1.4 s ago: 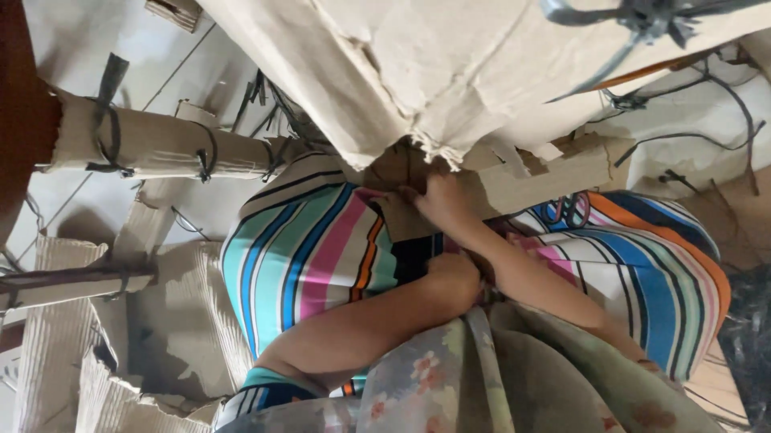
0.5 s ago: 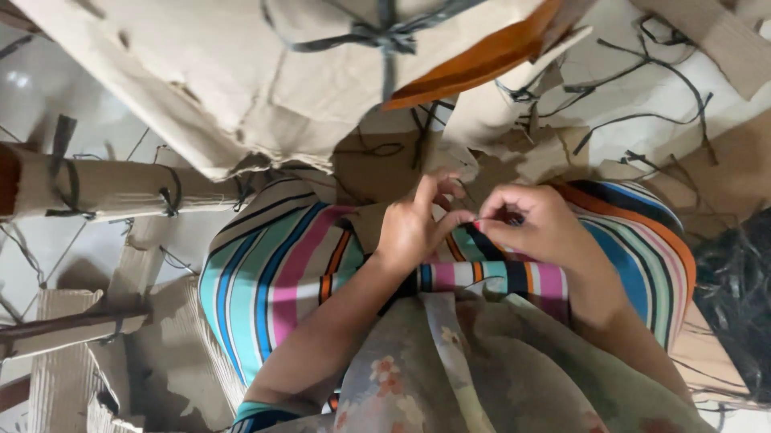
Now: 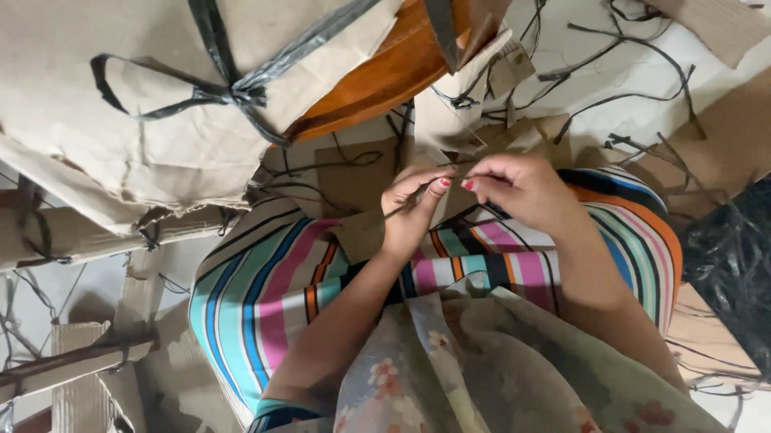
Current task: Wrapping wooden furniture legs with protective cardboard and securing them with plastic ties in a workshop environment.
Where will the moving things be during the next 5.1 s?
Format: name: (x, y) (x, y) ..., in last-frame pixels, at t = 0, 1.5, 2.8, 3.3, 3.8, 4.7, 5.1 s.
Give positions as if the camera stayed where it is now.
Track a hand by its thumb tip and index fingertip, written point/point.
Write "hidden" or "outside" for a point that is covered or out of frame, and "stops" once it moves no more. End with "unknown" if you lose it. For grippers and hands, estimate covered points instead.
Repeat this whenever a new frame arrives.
black plastic tie: (443, 180) (472, 101) (448, 147) (466, 136) (453, 144) (453, 145) (450, 155)
left hand: (450, 180)/(452, 171) (379, 126)/(378, 123) (421, 161)/(417, 158) (441, 156)/(436, 152) (445, 159)/(439, 156) (447, 147)/(467, 142) (445, 148)/(459, 148)
right hand: (474, 184)/(473, 190) (511, 84)/(498, 84) (480, 139)/(470, 125) (512, 141)/(501, 129) (478, 166)/(469, 147) (462, 186)/(443, 176) (455, 166)/(458, 164)

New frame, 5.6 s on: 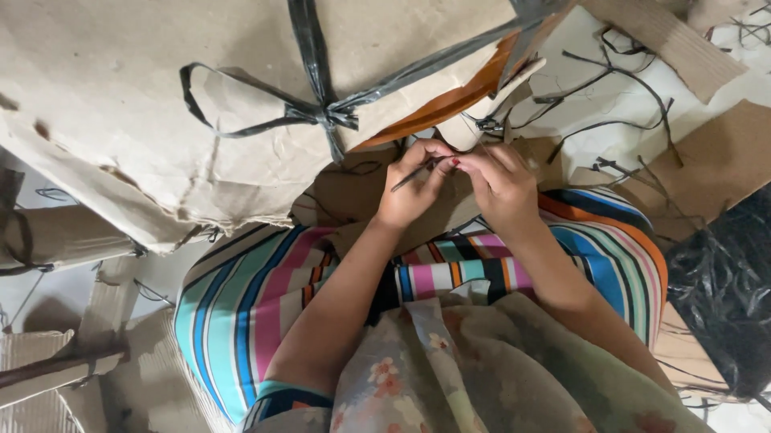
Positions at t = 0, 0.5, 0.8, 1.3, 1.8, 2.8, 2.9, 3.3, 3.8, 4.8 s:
black plastic tie: (441, 158) (450, 148) (450, 158) (452, 157) (449, 153) (459, 160) (458, 159) (458, 160) (459, 163) (456, 155)
left hand: (459, 160)/(454, 153) (451, 154)/(438, 136) (448, 167)/(448, 175) (413, 158)/(423, 157) (404, 146)/(407, 151) (450, 159)/(454, 155) (453, 157)/(454, 153) (462, 156)/(458, 148) (456, 162)/(456, 154) (458, 169)/(455, 155)
right hand: (467, 158)/(460, 159) (462, 162)/(458, 168) (466, 167)/(463, 167) (473, 159)/(472, 159) (485, 130)/(484, 134) (468, 170)/(470, 170) (470, 172)/(471, 170) (461, 174)/(461, 172) (467, 177)/(466, 171) (466, 157)/(459, 151)

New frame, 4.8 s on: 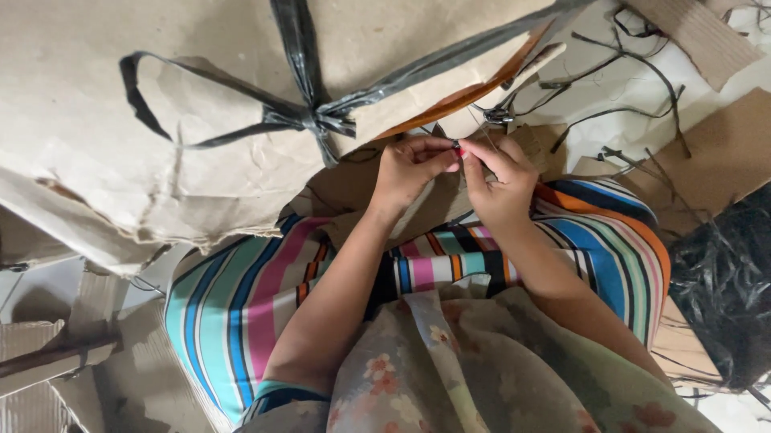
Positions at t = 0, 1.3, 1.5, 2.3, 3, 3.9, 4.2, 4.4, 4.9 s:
black plastic tie: hidden hidden hidden hidden hidden hidden hidden (289, 165) (329, 176)
left hand: (458, 159)/(455, 145) (448, 161)/(453, 145) (462, 160)/(455, 144) (452, 157)/(449, 152) (433, 143)/(431, 137) (471, 375)/(493, 356) (410, 335)/(425, 320) (424, 359)/(439, 343) outside/(492, 425)
right hand: (467, 147)/(461, 142) (466, 146)/(468, 149) (464, 146)/(467, 152) (474, 143)/(478, 141) (484, 136)/(486, 137) (422, 182)/(424, 173) (416, 161)/(428, 142) (357, 172)/(373, 159) (407, 195)/(400, 193)

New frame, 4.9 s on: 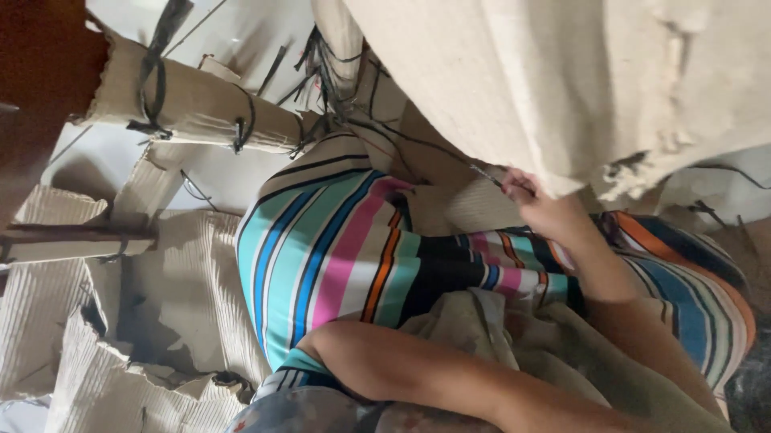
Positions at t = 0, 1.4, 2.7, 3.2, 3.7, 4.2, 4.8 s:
black plastic tie: (440, 149) outside (613, 135) (612, 145) (596, 163) (597, 158) (605, 160)
left hand: outside (545, 198)/(602, 164) (524, 138)/(527, 117) (529, 137)/(515, 130) (556, 163)/(550, 156) (582, 181)/(573, 171) (600, 191)/(596, 185)
right hand: (514, 194)/(507, 189) outside (648, 123)/(646, 118) (643, 134)/(636, 139) (638, 164)/(635, 156) (618, 174)/(607, 148) (602, 185)/(615, 160)

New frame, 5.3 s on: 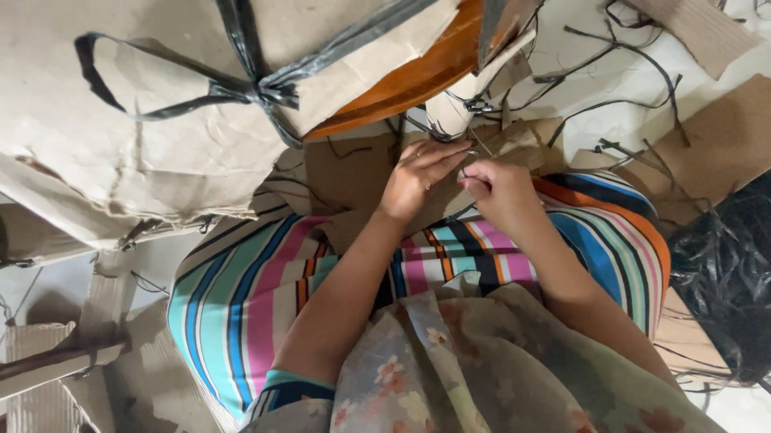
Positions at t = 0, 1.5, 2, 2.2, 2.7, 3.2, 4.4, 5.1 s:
black plastic tie: (465, 160) (439, 146) (455, 154) (453, 161) (457, 157) (459, 155) (461, 147) (469, 148)
left hand: (463, 170)/(466, 155) (438, 147)/(426, 131) (461, 173)/(459, 172) (446, 171)/(446, 174) (456, 153)/(457, 155) (452, 156)/(454, 157) (438, 143)/(440, 155) (463, 161)/(453, 161)
right hand: (468, 185)/(463, 176) (456, 160)/(448, 163) (462, 166)/(461, 164) (460, 170)/(457, 166) (459, 194)/(451, 184) (477, 169)/(468, 152) (481, 136)/(481, 147) (487, 157)/(484, 149)

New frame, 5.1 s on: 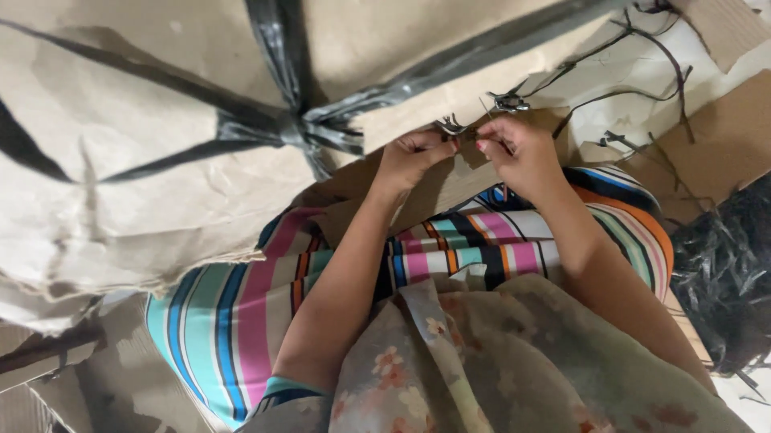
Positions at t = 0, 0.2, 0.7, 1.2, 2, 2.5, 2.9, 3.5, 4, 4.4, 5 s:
left hand: (457, 151)/(447, 151) (449, 148)/(446, 144) (450, 145)/(445, 139) (454, 142)/(450, 138) (456, 141)/(448, 136) (448, 143)/(443, 139) (448, 141)/(444, 141) (449, 150)/(444, 145) (447, 151)/(447, 147) (443, 149)/(446, 141) (438, 141)/(437, 137)
right hand: (482, 147)/(480, 139) (468, 148)/(470, 144) (460, 153)/(461, 154) (449, 159)/(450, 159) (469, 146)/(470, 135) (457, 148)/(460, 141) (458, 145)/(458, 138) (452, 144)/(457, 133) (463, 137)/(470, 129) (467, 134)/(478, 136) (461, 133)/(476, 137)

